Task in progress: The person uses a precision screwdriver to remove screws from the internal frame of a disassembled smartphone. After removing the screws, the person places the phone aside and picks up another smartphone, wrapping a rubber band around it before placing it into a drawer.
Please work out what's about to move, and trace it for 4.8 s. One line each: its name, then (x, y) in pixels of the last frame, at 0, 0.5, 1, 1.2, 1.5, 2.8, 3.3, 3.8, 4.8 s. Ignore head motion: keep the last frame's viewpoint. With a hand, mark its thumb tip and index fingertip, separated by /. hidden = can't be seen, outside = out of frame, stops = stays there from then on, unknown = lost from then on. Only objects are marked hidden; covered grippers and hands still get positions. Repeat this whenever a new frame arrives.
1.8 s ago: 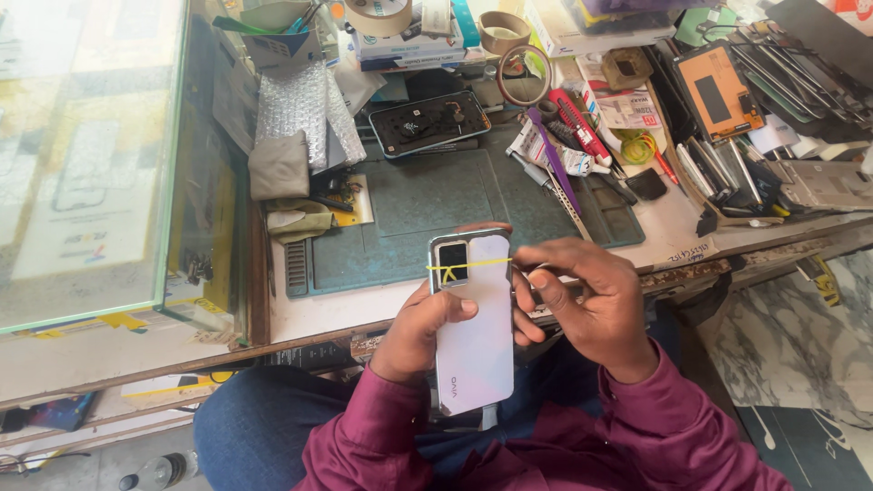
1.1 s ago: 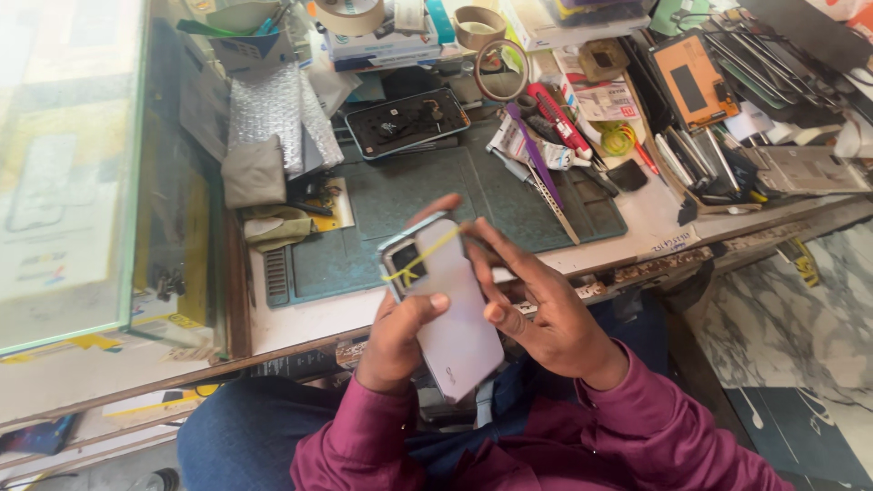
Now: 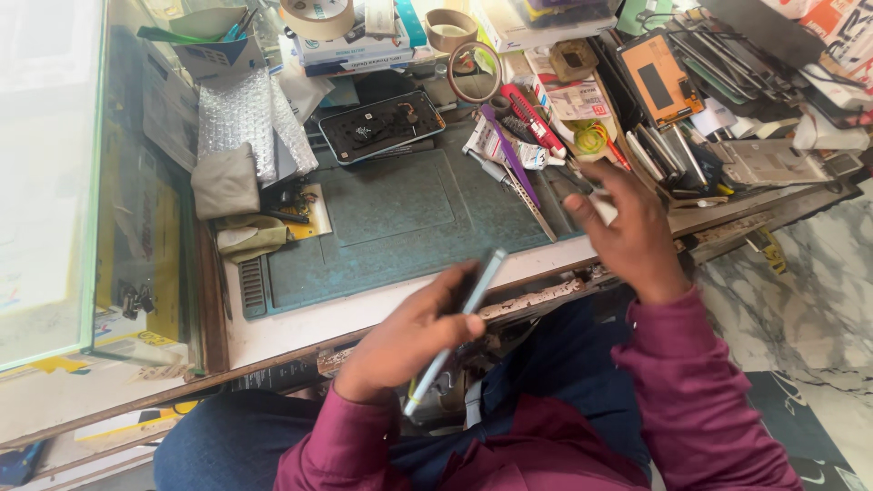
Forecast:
lavender Vivo smartphone: (457, 330) (407, 287) (400, 280) (396, 282) (438, 302) (454, 310) (454, 308) (463, 332) (466, 316)
green rubber band: hidden hidden hidden hidden (558, 216) (508, 249) (517, 254) (519, 242) (517, 261)
left hand: (478, 324)/(485, 261) (398, 267)/(436, 220) (386, 254)/(422, 215) (403, 262)/(424, 211) (447, 302)/(478, 273) (464, 322)/(503, 263) (464, 319)/(500, 276) (448, 353)/(518, 295) (479, 355)/(509, 265)
right hand: (564, 209)/(577, 164) (599, 233)/(621, 202) (600, 203)/(602, 188) (602, 195)/(607, 189) (575, 217)/(568, 200) (517, 260)/(522, 246) (554, 257)/(562, 238) (541, 252)/(542, 212) (535, 253)/(525, 225)

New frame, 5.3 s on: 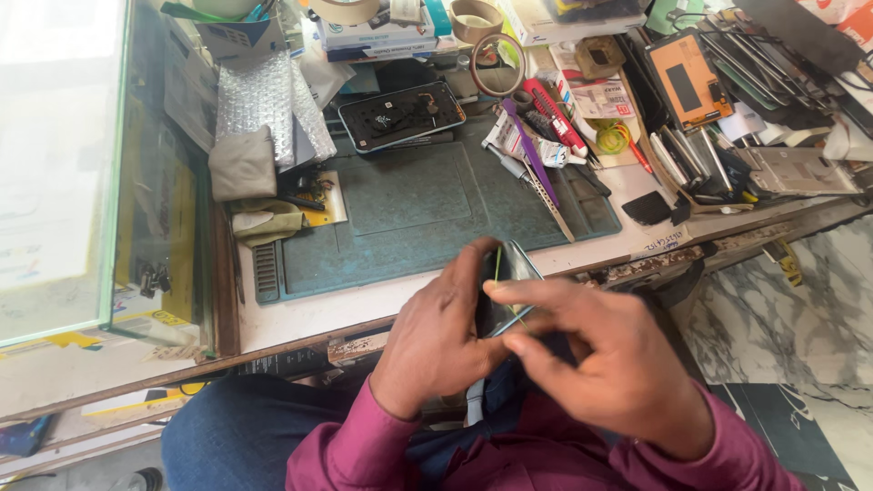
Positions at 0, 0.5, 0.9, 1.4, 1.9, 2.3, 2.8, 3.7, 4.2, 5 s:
lavender Vivo smartphone: (505, 293) (479, 284) (455, 313) (452, 315) (432, 287) (424, 281) (414, 286) (444, 296) (509, 288) (533, 347)
green rubber band: (498, 266) (485, 261) (453, 265) (449, 265) (409, 241) (394, 246) (388, 234) (439, 250) (507, 284) (539, 347)
wooden drawer: (720, 247) (720, 247) (720, 247) (720, 247) (720, 247) (720, 247) (720, 247) (720, 247) (720, 247) (701, 257)
left hand: (515, 332)/(488, 240) (498, 331)/(492, 226) (450, 326)/(481, 211) (439, 317)/(489, 213) (429, 278)/(427, 178) (421, 274)/(395, 177) (323, 265)/(410, 171) (390, 258)/(465, 187) (538, 332)/(476, 196) (542, 400)/(532, 253)
right hand: (518, 338)/(506, 285) (544, 273)/(556, 243) (504, 300)/(502, 242) (517, 296)/(504, 248) (451, 390)/(477, 271) (441, 369)/(473, 270) (475, 369)/(492, 248) (490, 351)/(504, 236) (569, 276)/(558, 241) (717, 247)/(696, 257)

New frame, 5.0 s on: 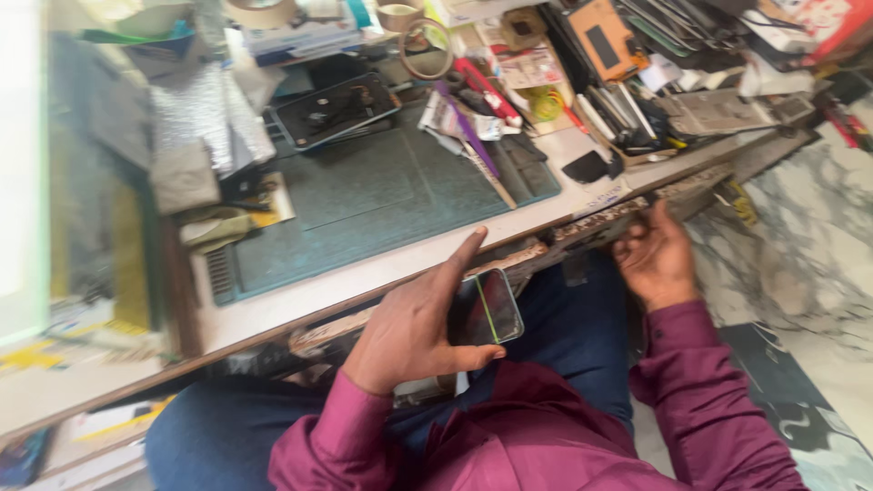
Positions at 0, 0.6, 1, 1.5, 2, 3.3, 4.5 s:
lavender Vivo smartphone: (482, 311) (508, 323) (573, 340) (590, 355) (607, 373) (619, 268) hidden
green rubber band: (487, 310) (517, 322) (581, 339) (602, 350) (617, 369) hidden hidden
wooden drawer: (644, 207) (653, 238) (670, 246) stops
left hand: (497, 359)/(470, 223) (525, 373)/(513, 235) (569, 390)/(599, 257) (584, 401)/(625, 246) (591, 417)/(633, 262) (443, 275)/(434, 230) (412, 264)/(402, 255)
right hand: (665, 197)/(648, 210) (722, 259)/(687, 269) (740, 302)/(727, 305) (589, 403)/(585, 312) (607, 416)/(596, 330) (598, 279)/(618, 244) unknown

